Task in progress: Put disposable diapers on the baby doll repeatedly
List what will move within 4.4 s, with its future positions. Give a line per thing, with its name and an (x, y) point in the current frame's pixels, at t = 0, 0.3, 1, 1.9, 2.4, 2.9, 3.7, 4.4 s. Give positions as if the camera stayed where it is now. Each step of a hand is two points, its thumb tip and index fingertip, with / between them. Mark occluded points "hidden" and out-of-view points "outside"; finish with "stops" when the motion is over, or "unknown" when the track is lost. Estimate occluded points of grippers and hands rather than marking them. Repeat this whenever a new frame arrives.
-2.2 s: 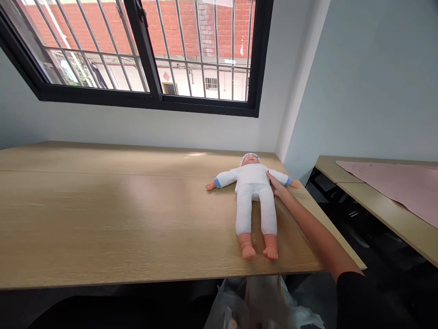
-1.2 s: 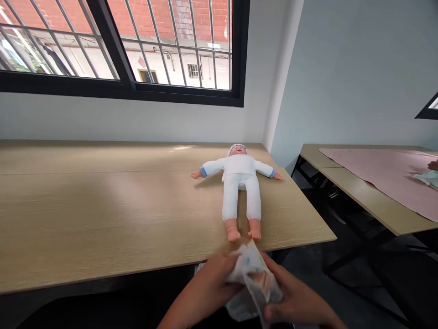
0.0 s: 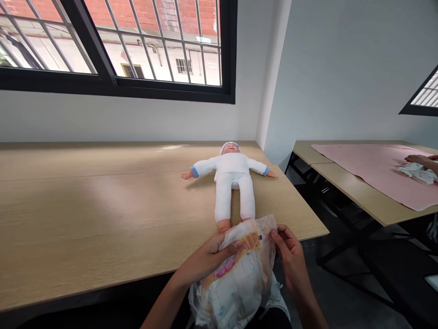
left hand: (243, 242)/(247, 243) (243, 244)/(248, 246) (244, 247)/(248, 247) (245, 249)/(244, 257) (248, 252)/(250, 254) (249, 253)/(250, 258) (251, 254)/(253, 258) (248, 257)/(247, 262)
right hand: (272, 232)/(270, 232) (273, 230)/(270, 231) (277, 230)/(273, 230) (277, 229)/(273, 228) (278, 229)/(274, 226) (275, 231)/(269, 233) (277, 234)/(272, 238) (285, 235)/(278, 231)

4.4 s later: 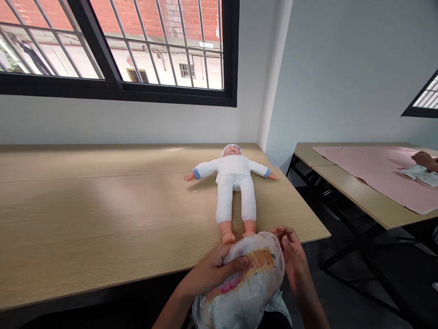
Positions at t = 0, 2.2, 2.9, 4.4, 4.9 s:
baby doll in white outfit: (234, 175) (225, 176) (227, 169) (233, 168) (232, 172)
white printed disposable diaper: (242, 281) (352, 186) (278, 210) hidden hidden
left hand: (249, 258)/(248, 263) (222, 217)/(234, 220) (217, 193)/(230, 197) (230, 185)/(254, 195) (231, 206)/(244, 209)
right hand: (286, 236)/(279, 232) (418, 145)/(398, 143) (296, 249)/(270, 227) unknown

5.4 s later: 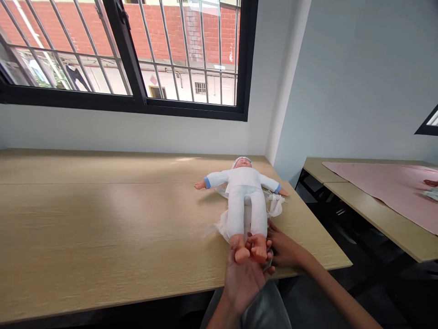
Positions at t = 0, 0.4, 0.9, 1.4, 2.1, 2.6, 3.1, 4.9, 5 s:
white printed disposable diaper: (248, 213) (245, 218) (245, 218) (245, 218) (247, 228) (246, 226) (251, 218) (245, 189) (244, 191)
left hand: (242, 239)/(256, 242) (237, 256)/(252, 250) (213, 312)/(216, 296) (217, 265)/(224, 262) (231, 232)/(226, 208) (231, 229)/(225, 211) (229, 233)/(237, 216) unknown
right hand: (261, 259)/(246, 242) (286, 244)/(274, 242) unknown

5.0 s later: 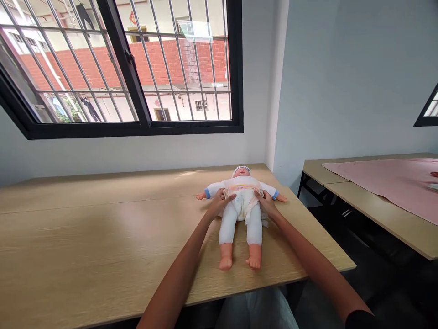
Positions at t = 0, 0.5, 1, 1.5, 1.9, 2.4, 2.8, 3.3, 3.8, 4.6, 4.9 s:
left hand: (235, 194)/(229, 195) (233, 184)/(231, 189) (221, 181)/(218, 185) (266, 198)/(265, 196) (270, 208)/(263, 200) (270, 216)/(273, 219) (266, 199)/(269, 197) (269, 191)/(267, 196) (265, 198)/(269, 198) (264, 207)/(267, 203) (260, 208)/(267, 200)
right hand: (256, 189)/(255, 189) (259, 190)/(257, 192) (263, 189)/(264, 193) (266, 217)/(269, 215) (264, 199)/(265, 201) (263, 200)/(265, 203) (269, 208)/(271, 208) (272, 203)/(269, 197) (272, 203)/(269, 196) (271, 195)/(271, 190) (272, 190)/(274, 185)

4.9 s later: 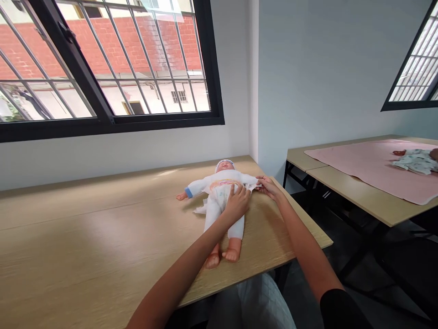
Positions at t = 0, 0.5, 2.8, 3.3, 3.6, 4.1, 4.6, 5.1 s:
right hand: (256, 183)/(257, 178) (246, 181)/(248, 176) (244, 171)/(244, 176) (206, 192)/(202, 188) (211, 188)/(206, 183) (206, 183)/(204, 181) (221, 191)/(221, 182) (222, 192)/(224, 181)

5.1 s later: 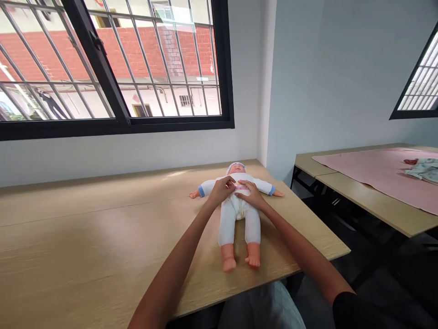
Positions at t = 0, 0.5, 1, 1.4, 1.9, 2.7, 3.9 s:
right hand: (236, 193)/(237, 183) (252, 182)/(250, 180) (249, 184)/(246, 183) (248, 186)/(246, 186) (243, 189)/(240, 187) (244, 186)/(242, 184) (252, 184)/(253, 178)

